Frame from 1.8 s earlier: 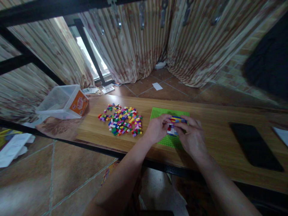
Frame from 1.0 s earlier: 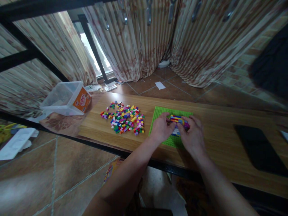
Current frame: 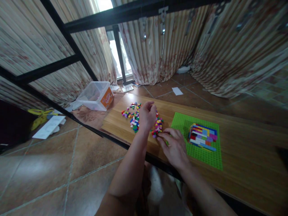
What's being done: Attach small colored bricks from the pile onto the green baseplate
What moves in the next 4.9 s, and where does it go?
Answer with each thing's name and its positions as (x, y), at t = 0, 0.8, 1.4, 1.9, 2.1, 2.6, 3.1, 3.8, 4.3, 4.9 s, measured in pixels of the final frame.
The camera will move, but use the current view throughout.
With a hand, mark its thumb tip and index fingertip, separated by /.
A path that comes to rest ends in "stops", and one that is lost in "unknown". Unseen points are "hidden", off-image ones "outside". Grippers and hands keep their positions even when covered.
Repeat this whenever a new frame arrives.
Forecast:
left hand: (155, 106)/(155, 103) (156, 108)/(157, 105) (175, 121)/(179, 120) (185, 131)/(190, 134) (187, 133)/(191, 137) (192, 133)/(192, 137) (192, 132)/(192, 137) (151, 123)/(153, 120) (153, 125)/(154, 121) (172, 119)/(171, 119)
right hand: (159, 137)/(157, 137) (155, 133)/(155, 134) (197, 128)/(193, 127) (196, 133)/(193, 134) (197, 134)/(194, 134) (198, 134)/(194, 135) (198, 135)/(197, 134) (200, 134)/(199, 134) (201, 134)/(198, 134) (207, 130)/(202, 128)

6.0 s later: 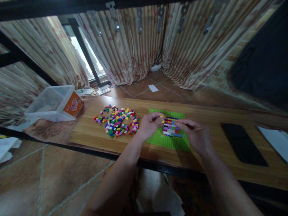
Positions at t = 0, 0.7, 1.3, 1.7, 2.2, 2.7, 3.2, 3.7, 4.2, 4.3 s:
small orange brick: hidden hidden hidden hidden hidden hidden hidden (151, 114) (169, 122) (169, 123)
left hand: (164, 119)/(165, 119) (161, 126)/(163, 128) (162, 127)/(165, 130) (160, 127)/(164, 125) (133, 112)/(134, 115) (132, 115)/(133, 112) (129, 121)/(132, 117) (150, 115)/(151, 115) (169, 123)/(166, 123) (169, 124)/(167, 123)
right hand: (176, 123)/(175, 123) (170, 128)/(170, 129) (169, 128)/(169, 131) (171, 129)/(169, 130) (171, 127)/(171, 128) (171, 127)/(170, 128) (171, 127)/(169, 128) (169, 124)/(166, 123) stops

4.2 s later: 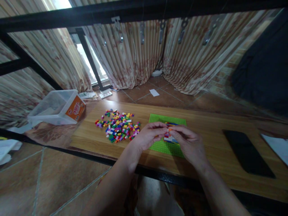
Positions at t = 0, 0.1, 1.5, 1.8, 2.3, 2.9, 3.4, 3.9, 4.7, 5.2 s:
small white brick: hidden hidden (159, 127) (163, 130) (172, 130) (178, 134) (174, 136) hidden hidden hidden
left hand: (170, 130)/(168, 129) (170, 131)/(168, 129) (160, 128)/(160, 127) (165, 131)/(164, 129) (174, 132)/(170, 126) (164, 127)/(162, 125) (163, 128)/(161, 126) (163, 129)/(163, 128) (167, 130)/(166, 128) (172, 132)/(169, 129)
right hand: (170, 132)/(168, 130) (169, 132)/(168, 131) (172, 134)/(172, 137) (172, 135)/(171, 136) (173, 131)/(170, 132) (178, 135)/(179, 136) (173, 135)/(174, 137) (173, 135)/(173, 138) (178, 135)/(176, 132) (170, 134)/(168, 132)

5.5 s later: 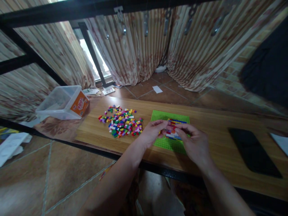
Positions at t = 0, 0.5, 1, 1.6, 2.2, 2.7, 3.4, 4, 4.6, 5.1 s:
small green brick: hidden hidden hidden hidden hidden hidden (178, 125) (189, 127) (178, 131) hidden
left hand: (170, 122)/(171, 125) (163, 124)/(164, 124) (165, 131)/(167, 130) (167, 132)/(170, 131) (157, 126)/(160, 127) (139, 122)/(143, 121) (177, 125)/(175, 127) (179, 123)/(174, 126) (168, 126)/(168, 130) (167, 125)/(167, 130)
right hand: (176, 128)/(174, 128) (172, 131)/(170, 132) (168, 132)/(169, 133) (170, 134)/(168, 135) (170, 134)/(169, 131) (168, 132)/(167, 130) (179, 127)/(175, 122) (189, 128)/(185, 124) (181, 132)/(179, 133) (179, 133)/(179, 131)

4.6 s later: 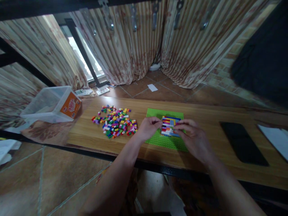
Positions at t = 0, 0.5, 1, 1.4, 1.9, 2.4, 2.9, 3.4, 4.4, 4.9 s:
left hand: (163, 124)/(163, 127) (161, 123)/(162, 128) (163, 125)/(164, 127) (163, 125)/(165, 126) (167, 131)/(168, 132) (168, 130)/(167, 131) (166, 131)/(166, 129) (164, 130)/(165, 125) (162, 131)/(165, 126) (164, 128)/(164, 125)
right hand: (176, 129)/(174, 130) (174, 130)/(174, 129) (172, 129)/(175, 129) (178, 126)/(178, 126) (179, 124)/(178, 126) (172, 129)/(169, 130) (171, 130)/(167, 131) (171, 131)/(168, 131) (168, 131)/(165, 130) (167, 128)/(167, 130)

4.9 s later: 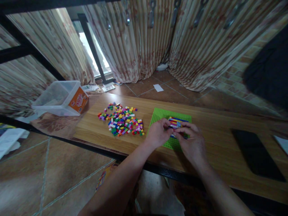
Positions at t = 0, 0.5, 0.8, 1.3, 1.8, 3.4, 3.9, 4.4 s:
long yellow brick: hidden hidden hidden (164, 135) (181, 131) hidden hidden hidden
left hand: (171, 130)/(172, 127) (172, 130)/(171, 129) (167, 117)/(167, 122) (163, 110)/(174, 113) (177, 130)/(178, 123) (175, 131)/(173, 126) (175, 131)/(173, 127) (167, 124)/(168, 126)
right hand: (175, 130)/(175, 133) (176, 130)/(174, 133) (177, 130)/(176, 131) (166, 133)/(164, 131) (185, 133)/(184, 133) (182, 131)/(181, 133) (181, 131)/(181, 134) (193, 127)/(188, 128)

